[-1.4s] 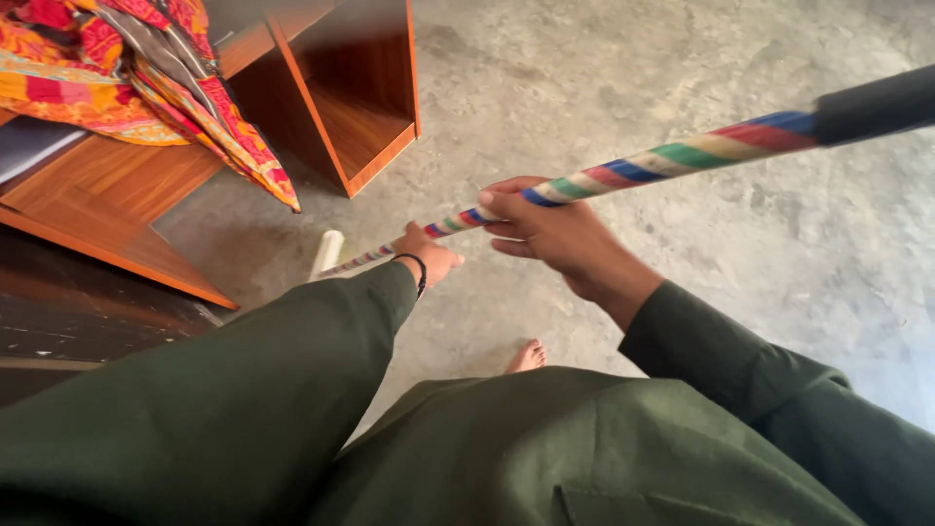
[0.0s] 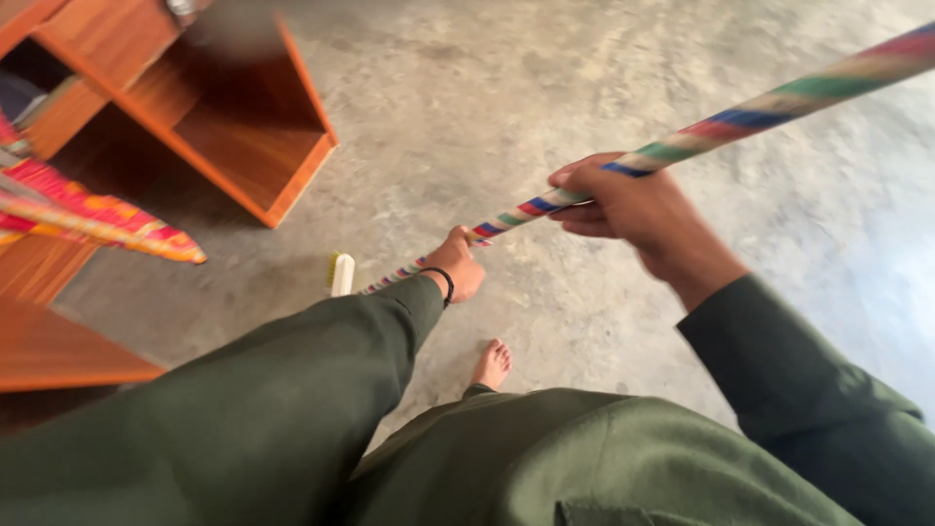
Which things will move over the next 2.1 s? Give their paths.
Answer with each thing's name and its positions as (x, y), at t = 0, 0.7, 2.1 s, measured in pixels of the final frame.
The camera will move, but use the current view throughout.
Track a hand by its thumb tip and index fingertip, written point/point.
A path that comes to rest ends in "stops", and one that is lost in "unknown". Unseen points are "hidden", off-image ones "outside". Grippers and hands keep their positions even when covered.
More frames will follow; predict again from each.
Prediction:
floor wiper with multicolored striped handle: (533, 207) (697, 117) (738, 65)
left hand: (471, 266)/(466, 243) (597, 196)/(594, 170) (627, 153)/(620, 129)
right hand: (571, 174)/(559, 181) (788, 37)/(759, 63) outside/(809, 2)

